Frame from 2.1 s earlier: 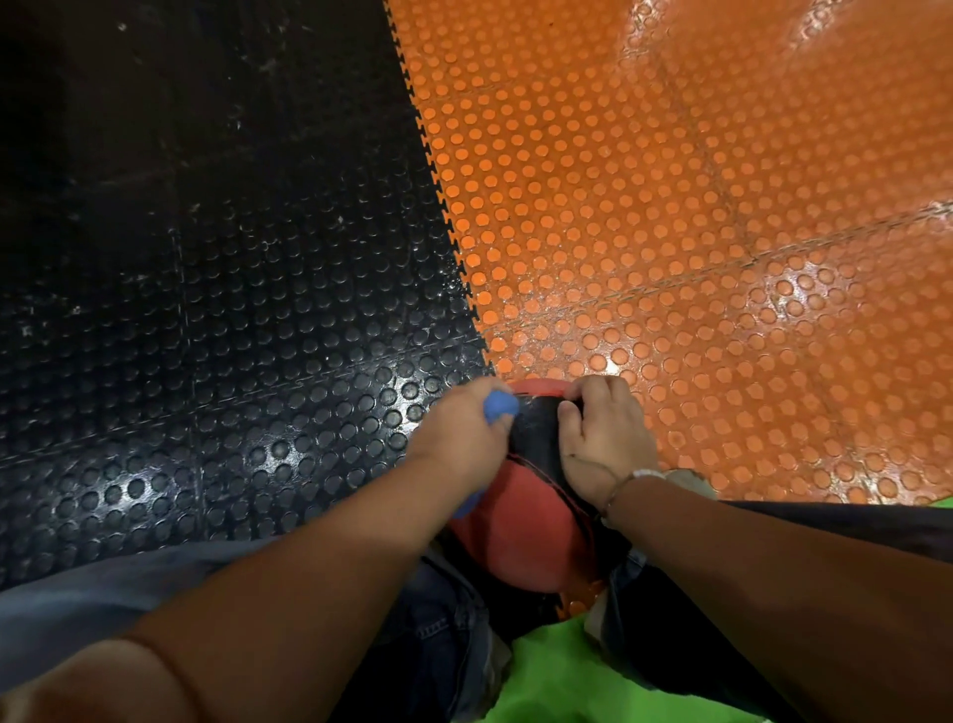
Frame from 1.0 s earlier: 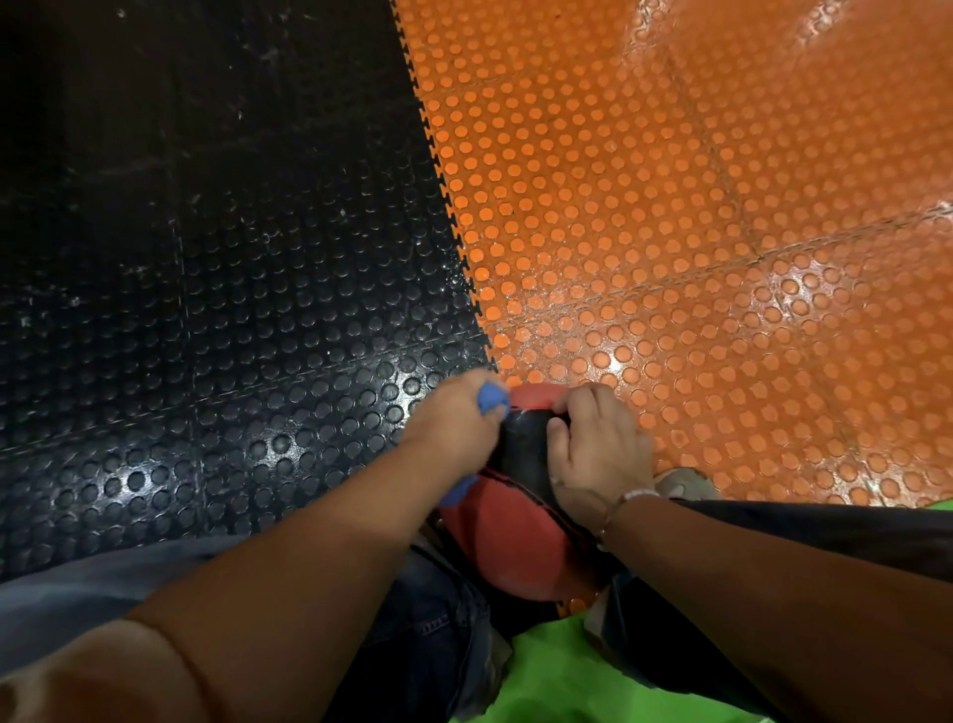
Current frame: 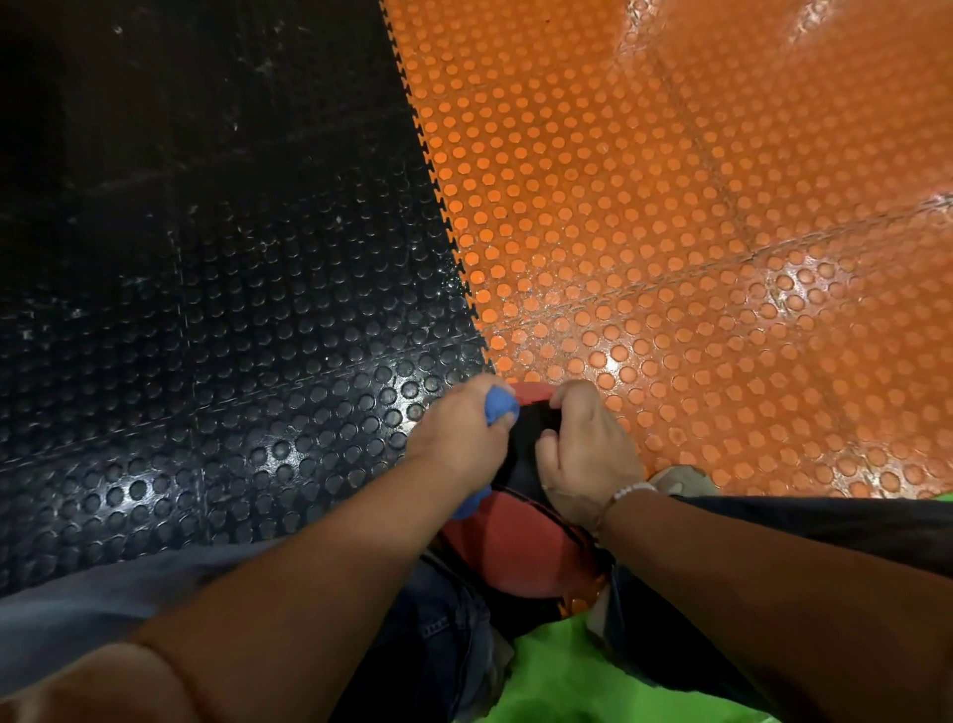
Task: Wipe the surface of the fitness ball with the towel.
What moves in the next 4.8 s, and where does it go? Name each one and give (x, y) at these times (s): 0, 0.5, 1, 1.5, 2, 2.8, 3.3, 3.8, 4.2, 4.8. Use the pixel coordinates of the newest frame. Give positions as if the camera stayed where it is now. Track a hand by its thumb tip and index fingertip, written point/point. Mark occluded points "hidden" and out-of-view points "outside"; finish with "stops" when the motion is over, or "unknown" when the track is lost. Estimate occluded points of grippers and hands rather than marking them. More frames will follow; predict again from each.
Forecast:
red and black fitness ball: (529, 492) (525, 489) (516, 476) (523, 480) (509, 458) (483, 450) (480, 458) (479, 461) stops
blue towel: (493, 416) (429, 433) (461, 409) (574, 406) (529, 399) (542, 386) (540, 384) (522, 379) (505, 381) (505, 380)
left hand: (506, 405)/(509, 388) (451, 414)/(451, 405) (476, 384)/(476, 375) (540, 382)/(508, 336) (493, 383)/(482, 352) (460, 365)/(463, 342) (475, 379)/(484, 349) (480, 387)/(487, 358) (473, 398)/(478, 365) (478, 396)/(482, 360)
right hand: (548, 430)/(553, 412) (547, 426)/(552, 408) (550, 410)/(521, 387) (560, 362)/(561, 373) (509, 416)/(507, 356) (527, 369)/(521, 352) (541, 382)/(535, 370) (511, 373)/(500, 373) (496, 379)/(487, 373) (497, 374)/(494, 376)

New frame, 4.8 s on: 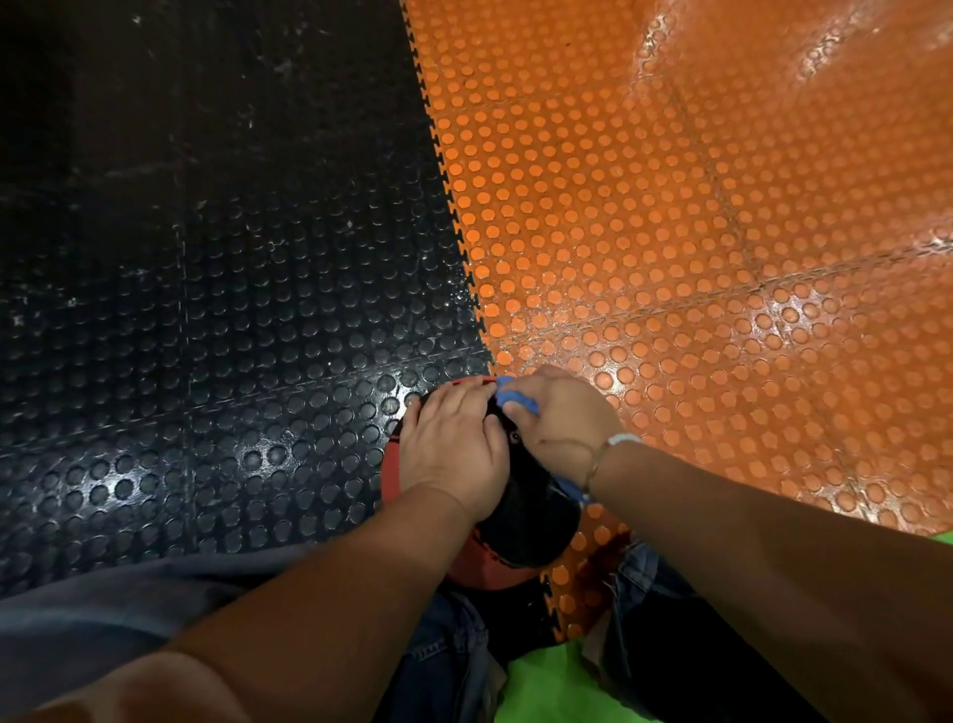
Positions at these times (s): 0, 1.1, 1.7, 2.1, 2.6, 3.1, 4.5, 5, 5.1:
red and black fitness ball: (482, 483) (486, 474) (486, 469) (481, 469) (485, 469) (482, 457) (488, 453) (474, 448) (471, 443)
blue towel: (518, 400) (548, 398) (558, 396) (529, 412) (547, 410) (549, 406) (530, 372) (499, 375) (523, 370)
left hand: (492, 415)/(495, 378) (487, 391)/(492, 362) (484, 383)/(486, 356) (472, 381)/(472, 355) (473, 383)/(470, 357) (457, 366)/(456, 347) (458, 370)/(472, 346) (429, 363)/(439, 341) (437, 355)/(432, 336)
right hand: (511, 393)/(506, 395) (541, 391)/(536, 380) (550, 389)/(542, 379) (519, 412)/(506, 391) (548, 412)/(541, 386) (542, 421)/(534, 394) (526, 377)/(515, 367) (502, 378)/(489, 366) (516, 357)/(508, 371)

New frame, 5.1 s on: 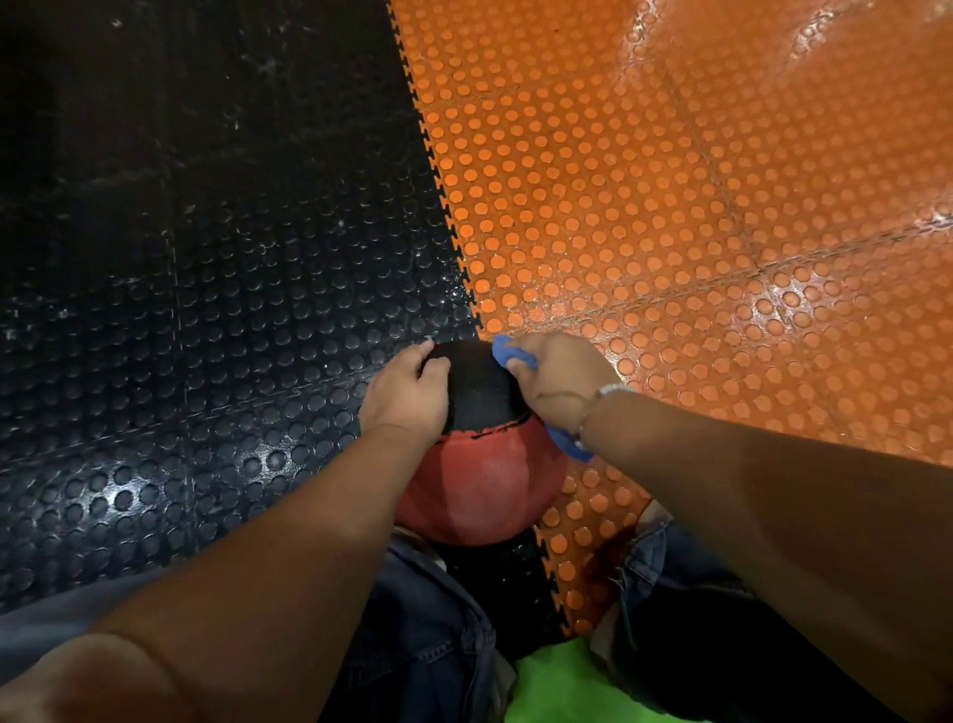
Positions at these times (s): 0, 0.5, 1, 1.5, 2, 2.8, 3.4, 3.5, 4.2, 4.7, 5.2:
red and black fitness ball: (471, 441) (476, 435) (479, 438) (468, 435) (474, 436) (469, 419) (477, 423) (476, 427) (468, 415) stops
blue towel: (521, 365) (497, 412) (549, 372) (496, 392) (532, 369) (490, 380) (561, 397) (527, 369) (537, 387) (543, 375) (516, 396)
left hand: (433, 354)/(427, 334) (441, 348)/(434, 328) (449, 352)/(452, 333) (452, 347)/(441, 328) (471, 350)/(462, 334) (452, 322)/(448, 318) (460, 337)/(476, 324) (469, 351)/(480, 337) (446, 325)/(465, 317) (467, 329)/(465, 321) (474, 323)/(466, 317)
right hand: (514, 353)/(506, 367) (503, 438)/(480, 416) (543, 372)/(536, 351) (499, 416)/(481, 395) (524, 375)/(510, 359) (497, 391)/(472, 364) (511, 341)/(524, 356) (503, 357)/(508, 353) (509, 357)/(510, 350) (516, 345)/(514, 346) (491, 382)/(488, 376)

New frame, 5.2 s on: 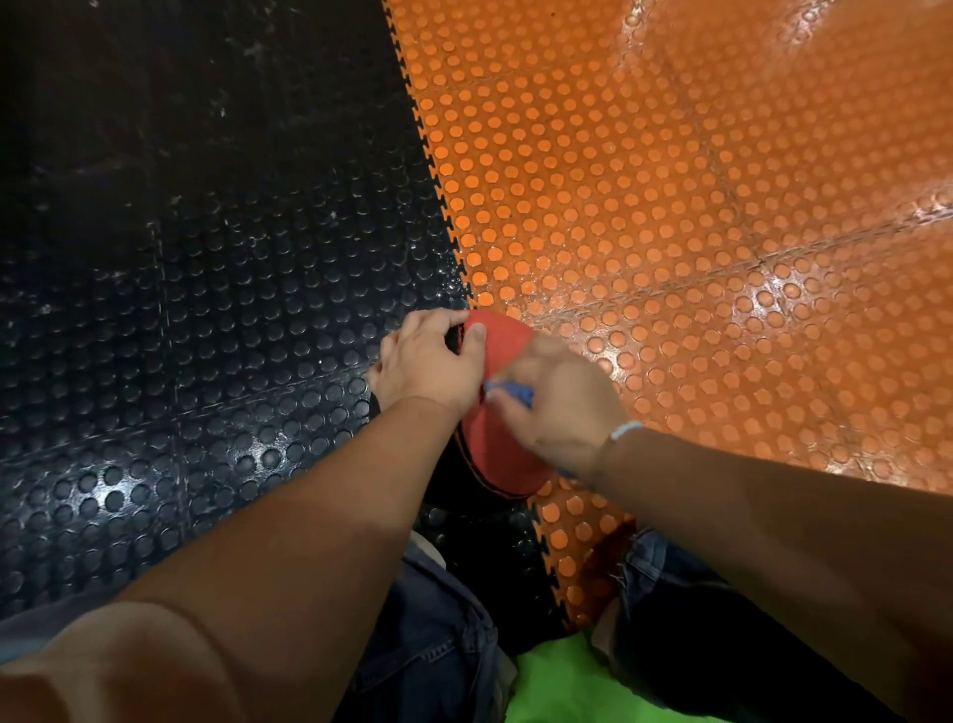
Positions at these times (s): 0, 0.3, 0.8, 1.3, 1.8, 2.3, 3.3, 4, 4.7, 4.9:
red and black fitness ball: (471, 410) (472, 410) (476, 409) (467, 410) (469, 410) (467, 419) (458, 416) (458, 407) (474, 430) (467, 436)
blue towel: (517, 394) (525, 394) (583, 406) (538, 405) (557, 403) (505, 382) (566, 427) (526, 388) (521, 401) (532, 414)
left hand: (473, 318)/(464, 312) (468, 318)/(462, 311) (461, 321)/(455, 312) (451, 318)/(444, 313) (450, 320)/(443, 313) (421, 352)/(434, 332) (387, 363)/(413, 334) (384, 338)/(406, 315) (470, 365)/(453, 332) (472, 373)/(450, 336)
right hand: (491, 380)/(488, 373) (496, 379)/(492, 370) (552, 351)/(549, 352) (502, 374)/(509, 374) (524, 360)/(536, 350) (489, 367)/(486, 356) (543, 368)/(544, 355) (519, 380)/(513, 374) (515, 366)/(513, 337) (538, 369)/(531, 351)

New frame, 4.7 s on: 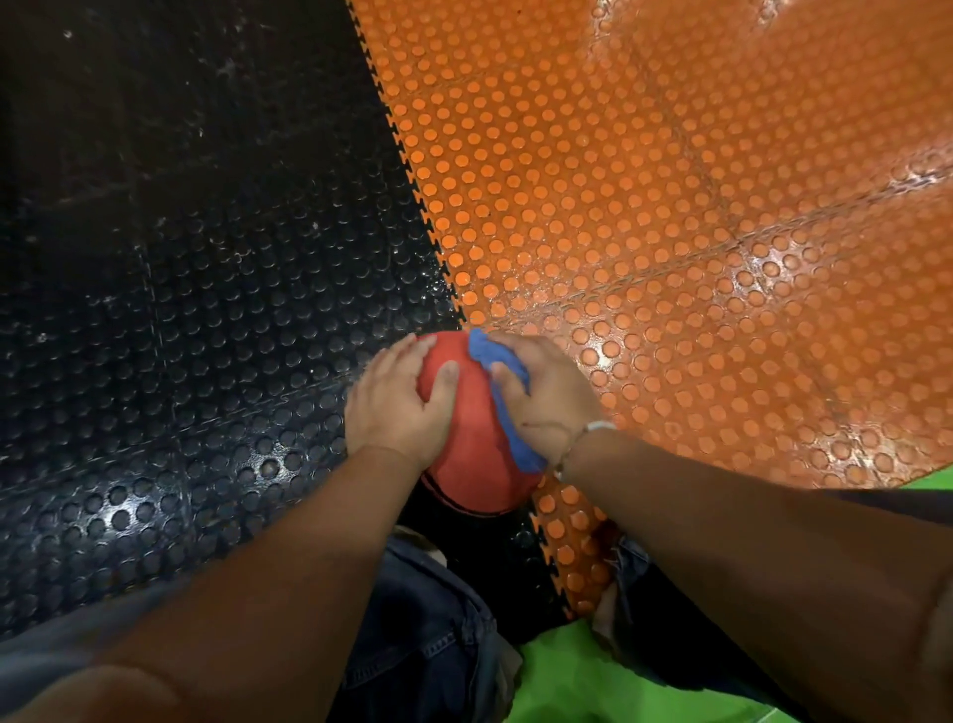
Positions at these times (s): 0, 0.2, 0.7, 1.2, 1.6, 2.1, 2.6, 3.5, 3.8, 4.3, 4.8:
red and black fitness ball: (459, 426) (452, 433) (481, 439) (453, 471) (472, 492) (459, 484) (477, 501) (490, 528) (487, 519) (489, 511) (475, 510)
blue towel: (502, 395) (515, 407) (582, 422) (513, 454) (541, 471) (573, 535) (571, 480) (560, 535) (580, 513) (582, 490) (567, 497)
left hand: (448, 364)/(433, 333) (450, 371)/(430, 337) (481, 378)/(457, 334) (430, 394)/(423, 382) (484, 430)/(478, 410) (417, 419)/(424, 381) (491, 442)/(474, 403) (466, 456)/(452, 424) (470, 453)/(452, 424) (484, 450)/(451, 423) (471, 433)/(433, 414)
right hand: (493, 362)/(492, 334) (518, 363)/(511, 346) (597, 379)/(595, 369) (513, 423)/(492, 376) (547, 441)/(522, 405) (565, 482)/(563, 455) (563, 426)/(535, 395) (536, 482)/(519, 447) (534, 449)/(540, 452) (552, 428)/(547, 419) (534, 432)/(530, 427)

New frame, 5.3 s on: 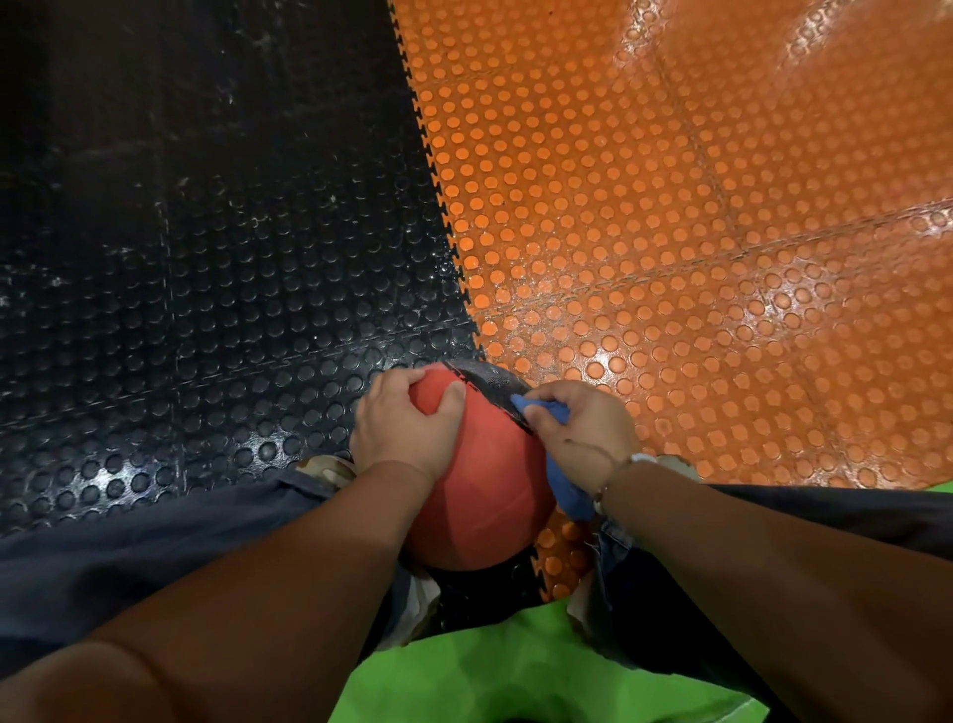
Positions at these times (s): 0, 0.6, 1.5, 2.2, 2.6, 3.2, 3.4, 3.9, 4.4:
red and black fitness ball: (463, 465) (459, 465) (472, 469) (474, 477) stops
blue towel: (561, 462) (558, 467) (554, 482) (556, 478) (550, 471) (578, 478) (577, 471) (566, 469) (571, 438)
left hand: (454, 376)/(424, 367) (445, 378)/(419, 368) (480, 390)/(448, 372) (495, 418)/(472, 392) (490, 412)/(472, 385) (522, 432)/(490, 386) (530, 445)/(486, 386) (541, 461)/(499, 395) (523, 455)/(487, 392)
right hand: (527, 400)/(521, 395) (520, 397)/(524, 405) (523, 398)/(523, 391) (521, 397)/(520, 408) (511, 395)/(506, 397) (536, 391)/(540, 397) (541, 390)/(545, 398) (524, 387)/(528, 395) (544, 356)/(548, 367)

